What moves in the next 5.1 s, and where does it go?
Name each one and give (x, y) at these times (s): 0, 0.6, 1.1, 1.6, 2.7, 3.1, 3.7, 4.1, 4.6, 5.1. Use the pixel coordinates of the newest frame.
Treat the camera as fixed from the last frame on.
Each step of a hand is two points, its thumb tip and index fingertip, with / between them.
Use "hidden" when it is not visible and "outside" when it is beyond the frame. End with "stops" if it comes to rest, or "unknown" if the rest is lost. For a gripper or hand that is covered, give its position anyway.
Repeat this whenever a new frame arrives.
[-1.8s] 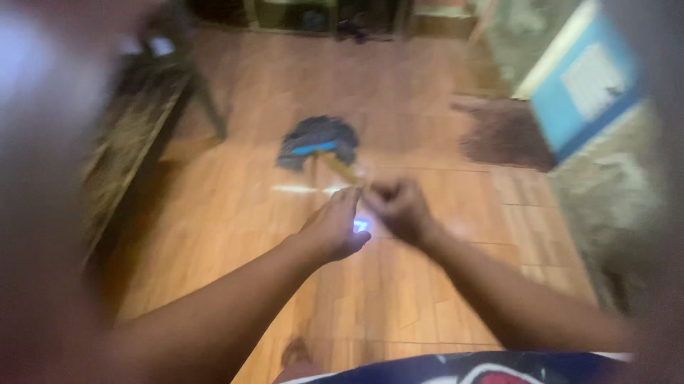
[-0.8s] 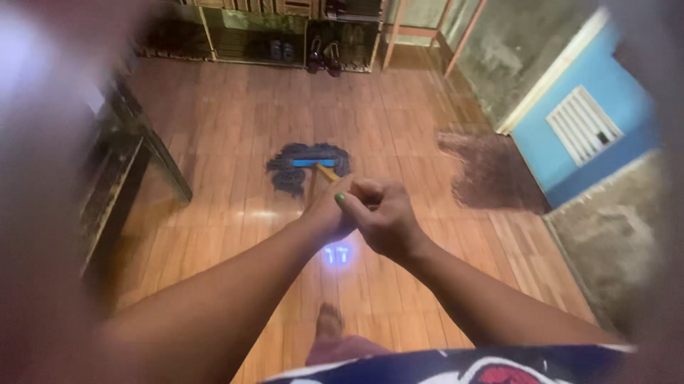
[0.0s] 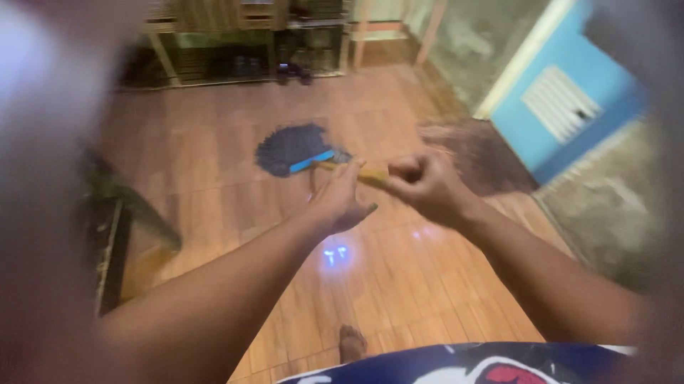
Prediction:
gray string mop with blue clamp and wooden handle: (313, 162) (422, 287) (404, 123) (397, 98) (466, 130) (428, 54) (429, 46) (420, 80) (317, 97) (242, 48)
left hand: (373, 206)/(357, 159) (477, 317)/(480, 295) (408, 190)/(404, 153) (412, 163)/(406, 125) (506, 172)/(500, 173) (455, 80)/(456, 74) (450, 84)/(453, 73) (484, 86)/(483, 83) (391, 72)/(395, 70) (280, 66)/(278, 51)
right hand: (382, 179)/(413, 191) outside (417, 137)/(434, 150) (422, 114)/(434, 121) (530, 146)/(550, 160) (452, 48)/(460, 54) (458, 54)/(460, 52) (542, 25)/(533, 27) (444, 1)/(433, 6) (271, 51)/(268, 48)

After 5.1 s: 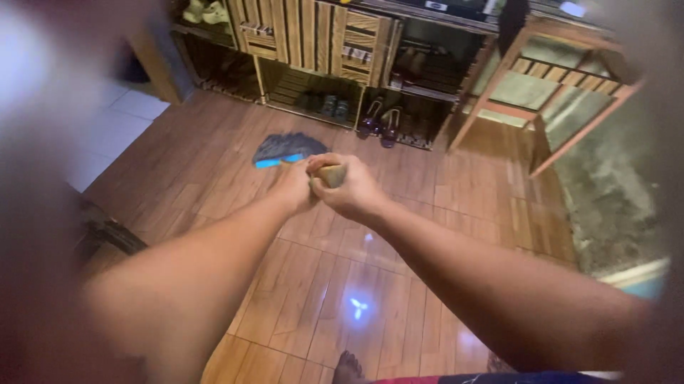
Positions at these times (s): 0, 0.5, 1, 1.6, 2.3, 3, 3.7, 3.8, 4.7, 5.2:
gray string mop with blue clamp and wooden handle: (282, 160) (289, 156) (266, 330) (252, 161) (220, 127) (45, 295) outside outside (105, 100) (132, 168)
left hand: (325, 186)/(332, 165) (335, 207)/(330, 182) (425, 283)/(428, 271) (287, 190)/(289, 180) (263, 184)/(274, 174) (244, 319)/(255, 287) (163, 359)/(177, 334) (178, 277)/(191, 260) (171, 157)/(178, 134) (244, 227)/(247, 215)
right hand: (312, 181)/(311, 173) (326, 211)/(328, 195) (357, 289)/(375, 299) (220, 215)/(237, 207) (217, 192)/(217, 176) (58, 342)/(93, 317) outside outside (109, 138)/(111, 124) (132, 252)/(139, 219)

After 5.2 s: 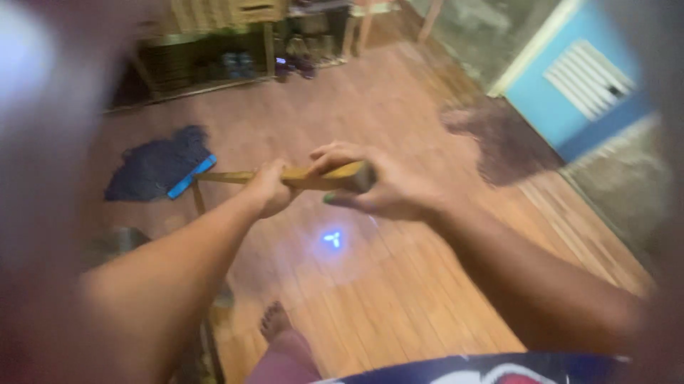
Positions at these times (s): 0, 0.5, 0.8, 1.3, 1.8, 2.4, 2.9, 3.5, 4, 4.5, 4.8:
gray string mop with blue clamp and wooden handle: (195, 177) (508, 301) (583, 262) (491, 86) (475, 43) (583, 117) outside (548, 82) (505, 51) (630, 127) outside
left hand: (300, 188)/(291, 178) (579, 292)/(569, 267) (623, 300)/(634, 267) (517, 134)/(520, 99) (466, 115)/(462, 85) (634, 164)/(629, 143) outside (545, 130)/(545, 120) (508, 105)/(515, 90) (651, 162)/(638, 149) outside
right hand: (329, 205)/(314, 176) outside outside (529, 86)/(535, 92) (491, 84)/(497, 72) outside outside (629, 113)/(633, 107) (540, 86)/(539, 77) outside outside

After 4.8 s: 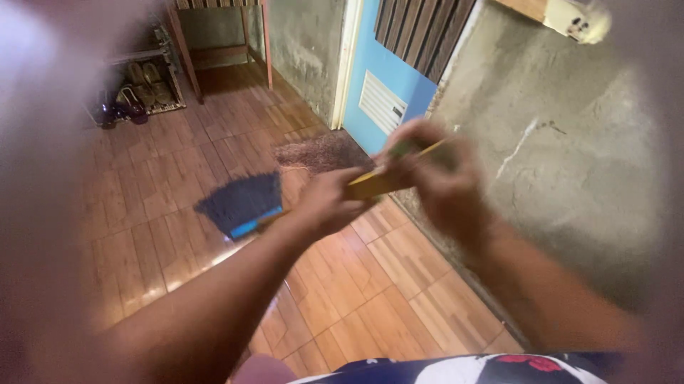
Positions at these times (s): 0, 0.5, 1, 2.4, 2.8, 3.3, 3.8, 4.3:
gray string mop with blue clamp and wooden handle: (258, 223) (229, 220) (180, 153) outside (404, 250) (475, 363) outside outside
left hand: (377, 201)/(370, 181) (383, 196)/(384, 165) (241, 183)/(244, 161) outside/(504, 373) (450, 293)/(451, 241) outside/(530, 337) outside outside
right hand: (394, 147)/(392, 158) (438, 87)/(413, 134) (205, 150)/(210, 155) outside (472, 265)/(468, 265) outside unknown

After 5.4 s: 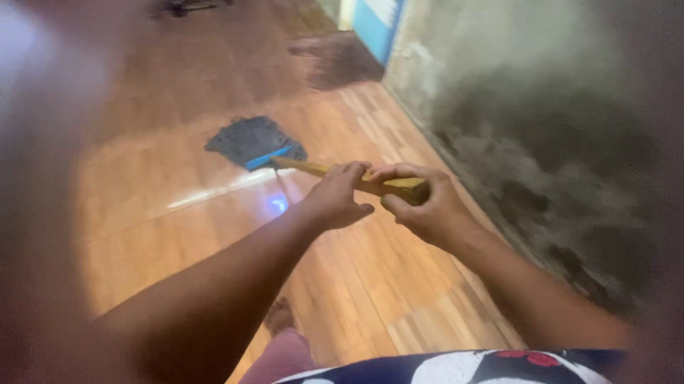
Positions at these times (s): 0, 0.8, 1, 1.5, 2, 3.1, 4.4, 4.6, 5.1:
gray string mop with blue clamp and wooden handle: (271, 159) (258, 169) (221, 114) (212, 65) (196, 158) (63, 150) outside outside outside
left hand: (371, 208)/(367, 170) (390, 161)/(390, 155) (305, 127)/(307, 108) (239, 157)/(228, 124) (316, 185)/(300, 144) (168, 202)/(156, 181) (190, 261)/(191, 240) (161, 246)/(152, 233) (111, 170)/(107, 159)
right hand: (387, 198)/(375, 184) (399, 138)/(385, 133) (292, 105)/(287, 103) (254, 64)/(250, 56) (318, 173)/(304, 158) (151, 191)/(142, 185) (58, 354)/(44, 344) (6, 323)/outside (14, 170)/(7, 163)

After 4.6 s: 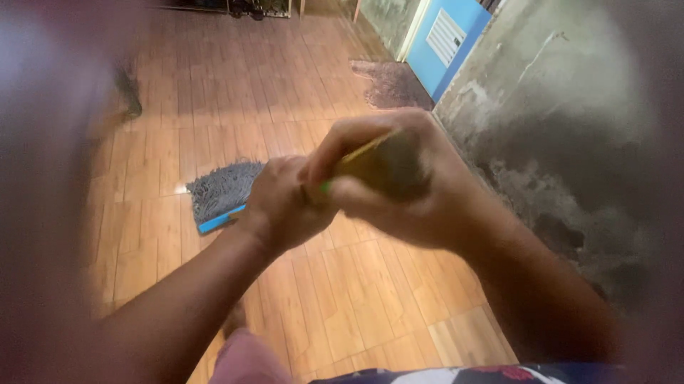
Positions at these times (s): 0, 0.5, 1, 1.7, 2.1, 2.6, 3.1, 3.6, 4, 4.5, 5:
gray string mop with blue clamp and wooden handle: (227, 215) (150, 101) (113, 112) (139, 278) (84, 230) (56, 149) (133, 164) (367, 280) (338, 208) (285, 88) (273, 87)
left hand: (340, 187)/(331, 176) (242, 134)/(238, 125) (210, 152)/(212, 146) (310, 241)/(307, 228) (245, 200)/(248, 182) (137, 198)/(126, 184) (246, 209)/(236, 192) (461, 324)/(463, 303) (396, 235)/(401, 232) (305, 177)/(302, 144) (299, 172)/(297, 154)
right hand: (330, 192)/(321, 194) (206, 114)/(202, 108) (192, 143)/(178, 129) (344, 251)/(322, 237) (215, 183)/(213, 177) (107, 205)/(103, 194) (241, 225)/(235, 213) outside (407, 254)/(406, 254) (320, 122)/(318, 119) (313, 115)/(313, 112)

